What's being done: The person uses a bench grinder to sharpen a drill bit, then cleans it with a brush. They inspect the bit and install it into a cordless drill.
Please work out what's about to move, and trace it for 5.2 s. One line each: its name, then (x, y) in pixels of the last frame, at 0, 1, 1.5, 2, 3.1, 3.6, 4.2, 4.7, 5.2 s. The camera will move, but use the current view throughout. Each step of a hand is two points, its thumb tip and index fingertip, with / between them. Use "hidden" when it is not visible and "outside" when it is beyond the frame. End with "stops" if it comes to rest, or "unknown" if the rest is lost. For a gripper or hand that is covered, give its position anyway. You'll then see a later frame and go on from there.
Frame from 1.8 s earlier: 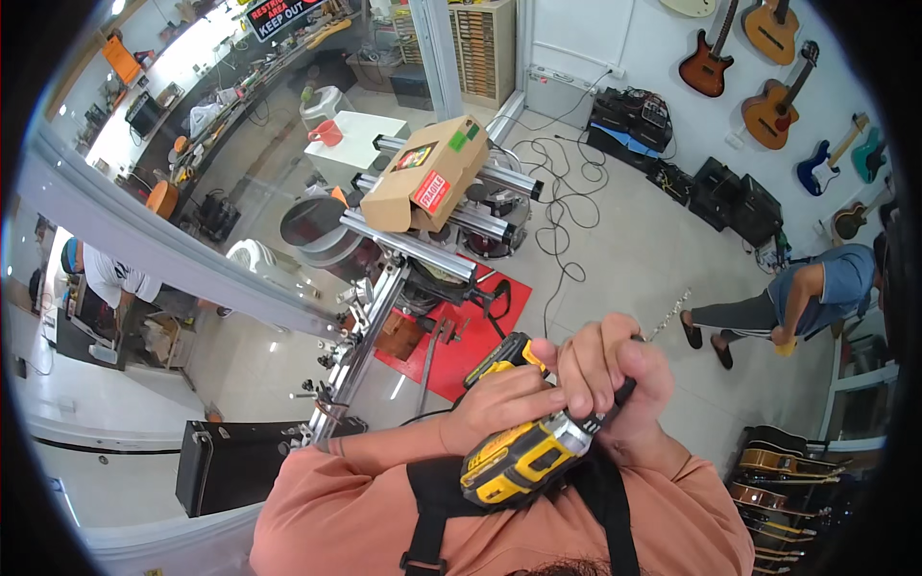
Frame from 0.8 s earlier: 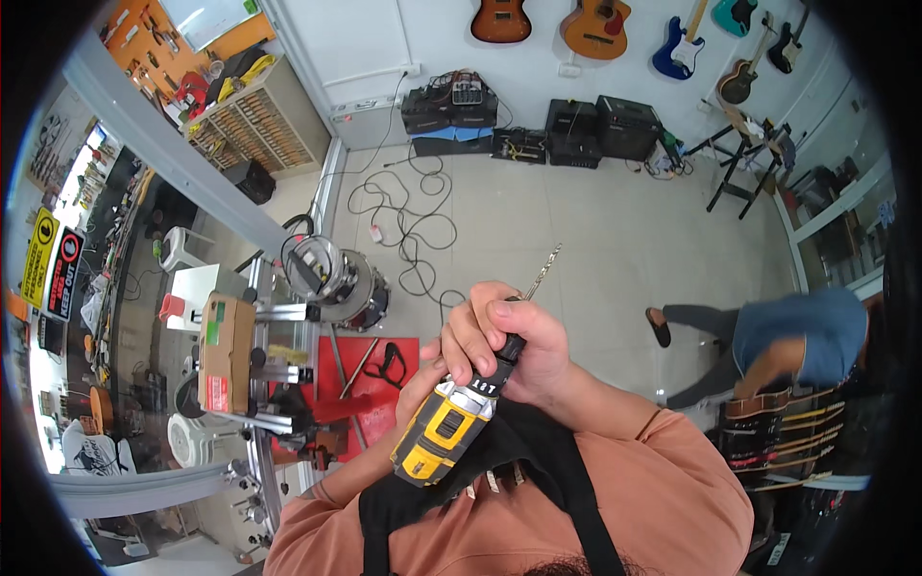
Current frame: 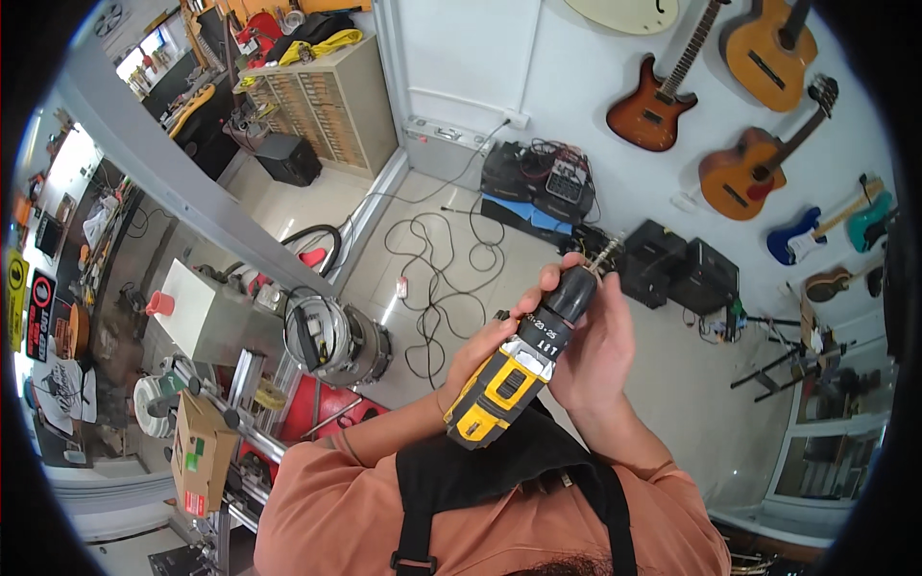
yellow and black cordless drill: (507, 380) (343, 165) (221, 140) (183, 173) (136, 159) (145, 172) stops
metal drill bit: (602, 258) (484, 175) (295, 104) (223, 119) (203, 120) (170, 122) (151, 117) (175, 131) (172, 153)
left hand: (487, 322)/(524, 322) (345, 162)/(316, 150) (230, 133)/(210, 132) (191, 163)/(175, 171) (133, 167)/(131, 153) (141, 179)/(141, 163) (124, 162)/(122, 152) (165, 206)/(161, 210) (163, 234)/(163, 240)
right hand: (609, 274)/(566, 267) (483, 168)/(483, 173) (297, 97)/(300, 101) (226, 116)/(230, 117) (203, 118)/(206, 114) (171, 117)/(172, 115) (155, 111)/(155, 109) (179, 126)/(180, 127) (174, 151)/(176, 152)

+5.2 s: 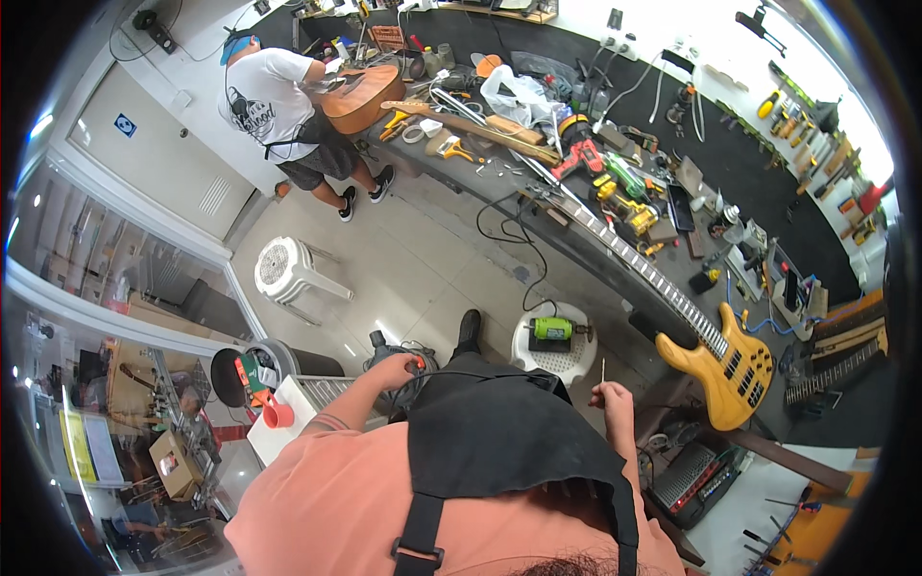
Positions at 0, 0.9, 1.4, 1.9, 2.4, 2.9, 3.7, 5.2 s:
metal drill bit: (602, 376) (524, 233) (529, 247) (552, 292) (575, 303) (577, 306) (563, 322) (532, 321)
yellow-handled paintbrush: (451, 148) (450, 148) (471, 156) (501, 274) (498, 275) (509, 305) (482, 305) (465, 222)
left hand: (411, 377)/(417, 361) (452, 163)/(460, 160) (455, 168)/(470, 159) (484, 284)/(499, 277) (480, 280)/(491, 273) (485, 313)/(501, 305) (471, 293)/(478, 293) (457, 219)/(460, 224)
right hand: (604, 385)/(596, 393) (525, 241)/(524, 253) (532, 259)/(535, 269) (560, 300)/(551, 308) (579, 322)/(572, 328) (572, 327)/(570, 334) (559, 341)/(563, 346) (544, 337)/(534, 347)

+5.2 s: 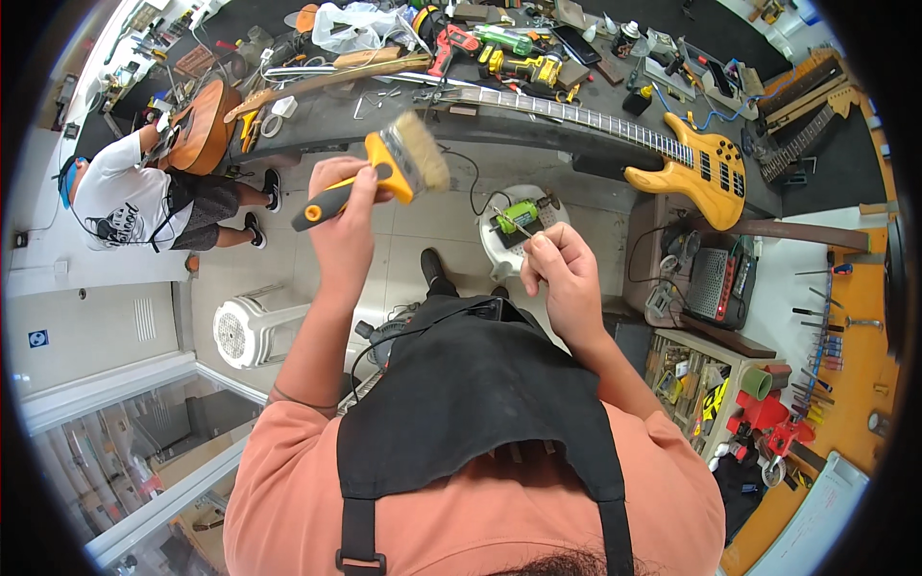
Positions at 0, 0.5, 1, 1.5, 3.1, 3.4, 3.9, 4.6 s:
metal drill bit: (516, 226) (491, 214) (432, 148) (401, 139) (645, 264) (643, 265) (640, 227) (584, 336)
yellow-handled paintbrush: (380, 168) (306, 193) (306, 123) (304, 115) stops
left hand: (369, 171)/(375, 174) (325, 202)/(327, 192) (323, 128)/(324, 121) (358, 109)/(366, 97) (651, 244)/(647, 250) (647, 246)/(646, 252) (557, 208)/(549, 199) (509, 232)/(514, 206)
right hand: (539, 236)/(534, 252) (504, 223)/(508, 231) (447, 156)/(452, 153) (419, 142)/(422, 133) (657, 246)/(647, 232) (657, 247)/(644, 234) (653, 214)/(645, 211) (593, 323)/(591, 327)

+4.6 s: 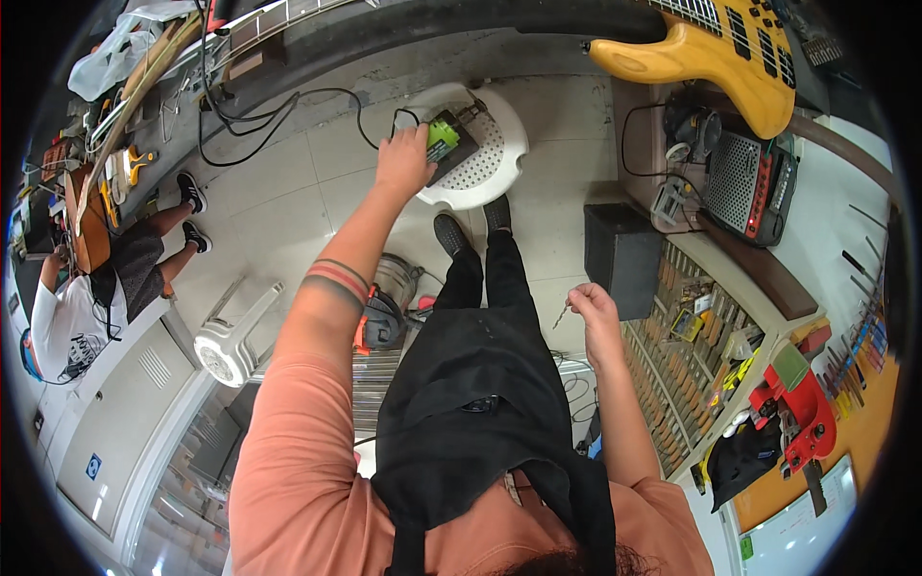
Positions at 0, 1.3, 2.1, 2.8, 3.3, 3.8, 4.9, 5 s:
metal drill bit: (562, 312) (503, 234) (486, 225) stops
left hand: (430, 166)/(426, 127) (436, 162)/(433, 160) (438, 155)/(431, 155) stops
right hand: (573, 292)/(572, 296) (494, 225)/(493, 223) (479, 214)/(476, 215) (483, 204)/(478, 207) (479, 215)/(476, 218) stops

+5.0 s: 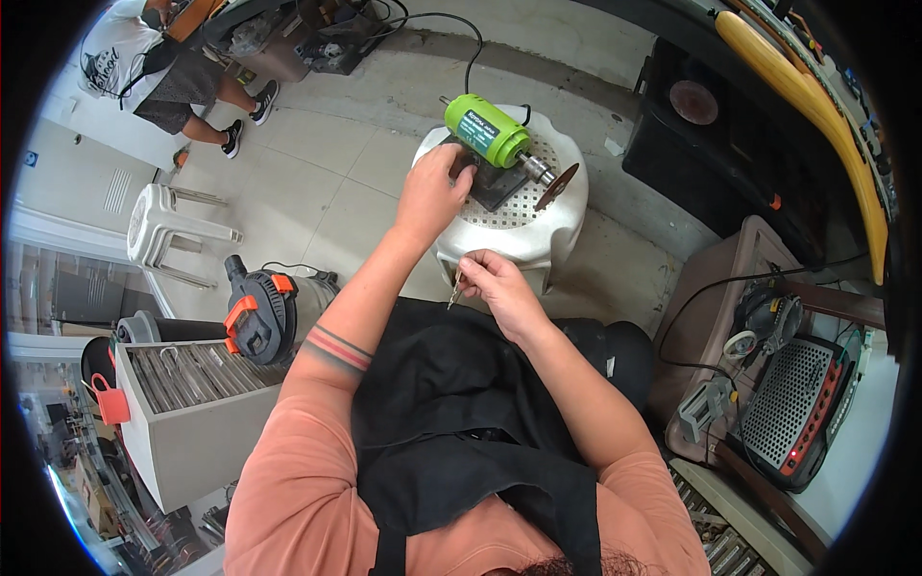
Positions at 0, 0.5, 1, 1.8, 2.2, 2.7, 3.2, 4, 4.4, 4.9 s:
metal drill bit: (455, 287) (471, 284) (456, 289) (458, 273) (455, 271) (452, 278) (455, 263) (498, 264) (502, 261) (514, 254)
left hand: (468, 170)/(461, 154) (480, 170)/(471, 162) (469, 167)/(462, 158) (450, 284)/(456, 297) (444, 278)/(455, 290) (436, 278)/(454, 286) (449, 275)/(456, 280) (462, 177)/(450, 169) (467, 165)/(457, 158) (466, 166)/(458, 158)
right hand: (463, 260)/(455, 266) (480, 256)/(473, 257) (467, 261)/(458, 265) (470, 253)/(460, 255) (459, 264)/(446, 268) (460, 266)/(442, 271) (461, 266)/(443, 264) (505, 259)/(492, 258) (509, 258)/(500, 257) (522, 250)/(511, 249)

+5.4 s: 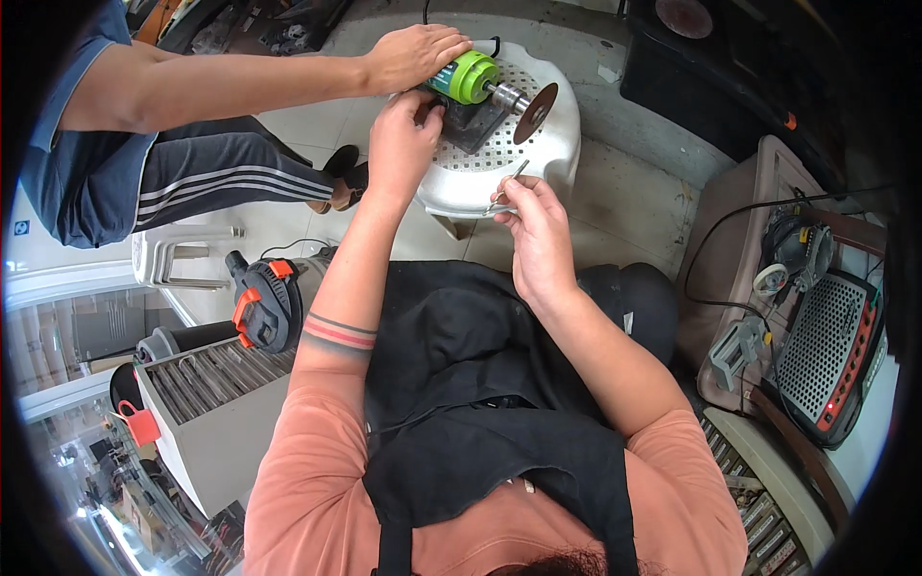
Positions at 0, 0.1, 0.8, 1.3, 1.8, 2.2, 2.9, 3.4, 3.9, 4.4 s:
metal drill bit: (509, 186) (511, 184) (510, 168) (505, 165) stops
left hand: (439, 110)/(431, 103) (438, 110)/(430, 103) (497, 179)/(498, 184) (491, 183)/(492, 187) stops

